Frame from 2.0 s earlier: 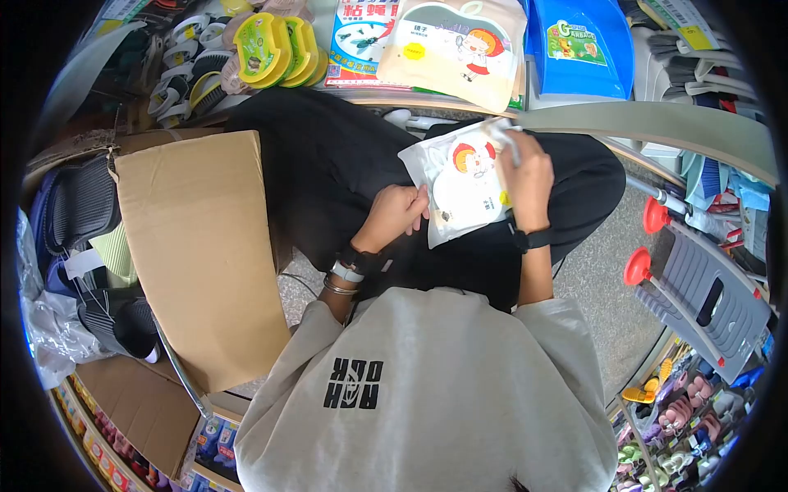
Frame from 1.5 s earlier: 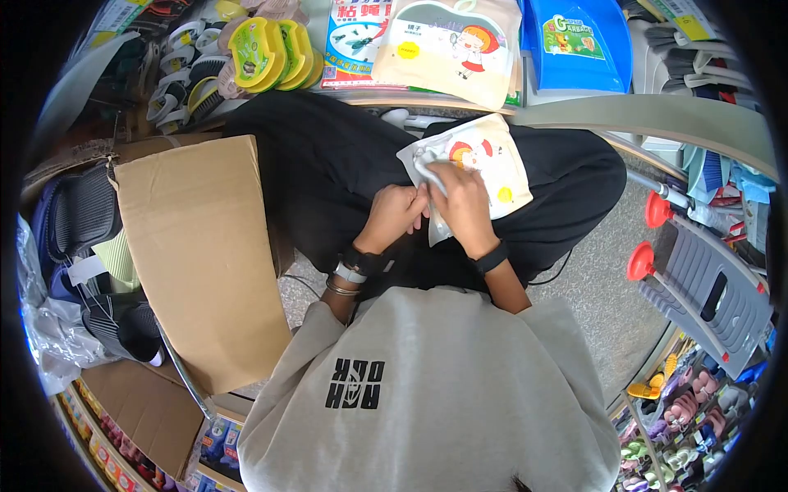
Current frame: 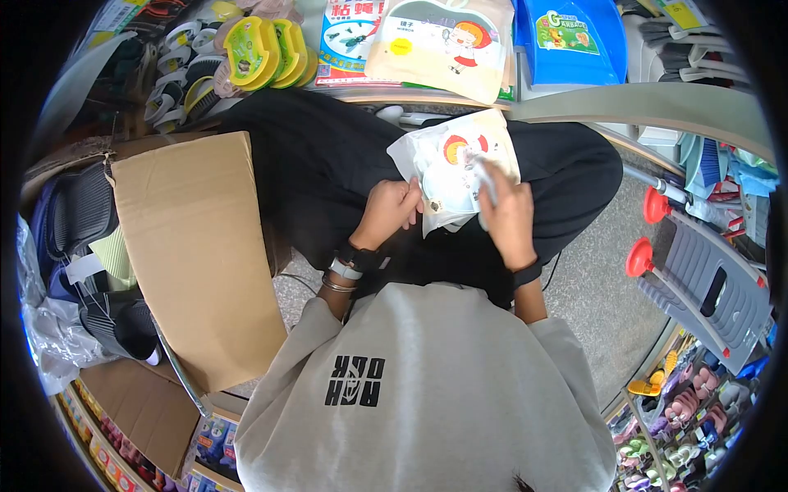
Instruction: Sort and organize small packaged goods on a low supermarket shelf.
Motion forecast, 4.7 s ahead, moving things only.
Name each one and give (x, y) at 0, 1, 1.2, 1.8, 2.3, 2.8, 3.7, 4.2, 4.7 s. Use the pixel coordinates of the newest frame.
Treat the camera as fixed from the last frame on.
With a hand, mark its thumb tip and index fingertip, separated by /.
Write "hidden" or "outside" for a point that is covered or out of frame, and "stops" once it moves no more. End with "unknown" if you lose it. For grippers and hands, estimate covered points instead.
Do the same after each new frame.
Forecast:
small white wiping cloth: (483, 178) (492, 195) (492, 200) (495, 192) (480, 177) (426, 189) (455, 191) (514, 143) (502, 133)
right hand: (486, 189)/(484, 169) (494, 202)/(500, 190) (495, 205)/(501, 194) (494, 198)/(502, 186) (478, 184)/(488, 170) (432, 204)/(431, 191) (462, 200)/(455, 183) (516, 149)/(512, 132) (493, 137)/(502, 124)

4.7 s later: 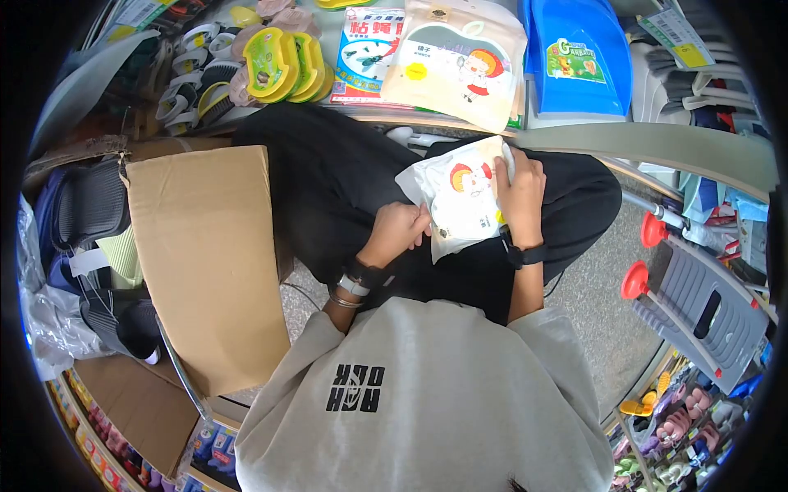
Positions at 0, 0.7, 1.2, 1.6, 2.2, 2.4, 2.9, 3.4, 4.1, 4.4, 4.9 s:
apple-shaped mirror in cream cartoon pouch: (461, 194) (466, 208) (453, 202) (455, 201) (458, 202) (457, 203) (457, 204) (459, 203) (462, 203) (454, 206) (456, 214)
small white wiping cloth: (507, 160) (439, 264) (494, 169) (423, 164) (444, 162) (469, 165) (476, 213) (475, 182) (457, 214) (430, 176) (420, 262)
left hand: (429, 208)/(421, 234) (405, 189)/(424, 217) (420, 195)/(425, 211) (423, 194)/(424, 208) (422, 194)/(420, 212) (422, 194)/(419, 212) (423, 194)/(420, 212) (423, 195)/(419, 213) (419, 194)/(421, 213) (400, 190)/(416, 216) (436, 204)/(423, 222)
right hand: (499, 163)/(508, 151) (441, 268)/(436, 253) (480, 176)/(497, 159) (443, 186)/(436, 166) (463, 184)/(452, 166) (482, 186)/(472, 170) (487, 223)/(482, 212) (487, 200)/(483, 184) (465, 227)/(459, 213) (444, 193)/(434, 178) (438, 272)/(429, 266)

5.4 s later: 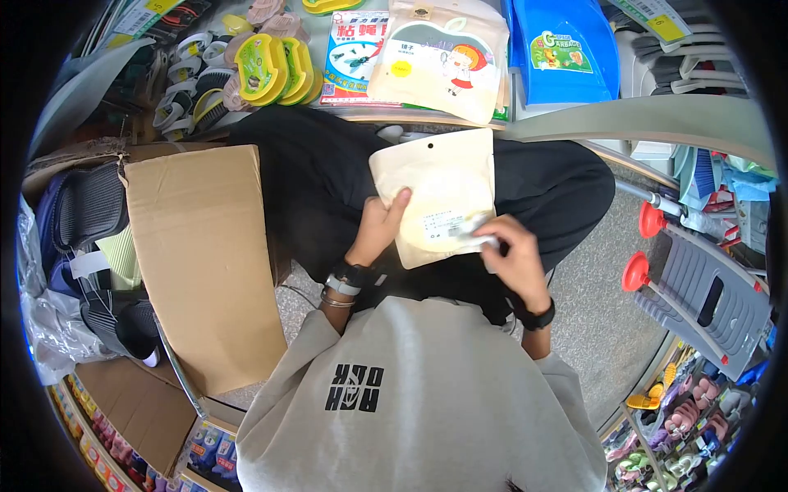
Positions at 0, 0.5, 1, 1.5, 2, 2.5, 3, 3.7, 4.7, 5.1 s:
apple-shaped mirror in cream cartoon pouch: (440, 196) (456, 200) (415, 170) (424, 169) (410, 163) (414, 148) (448, 100) (481, 36) (465, 14) outside
small white wiping cloth: (475, 236) (453, 240) (419, 245) (443, 199) (443, 219) (513, 198) (523, 173) hidden hidden hidden
left hand: (410, 192)/(415, 198) (410, 184)/(421, 189) (430, 275)/(417, 195) (368, 210)/(394, 177) (366, 186)/(363, 160) (362, 169)/(363, 146) (391, 99)/(386, 86) (400, 28)/(398, 17) (394, 6)/outside outside
right hand: (491, 245)/(484, 234) (505, 237)/(501, 207) (430, 264)/(419, 234) (445, 221)/(431, 188) (451, 234)/(439, 212) (526, 191)/(494, 169) (504, 150)/(490, 140) (540, 97)/(527, 83) (518, 62)/(511, 53) (507, 18)/(502, 17)

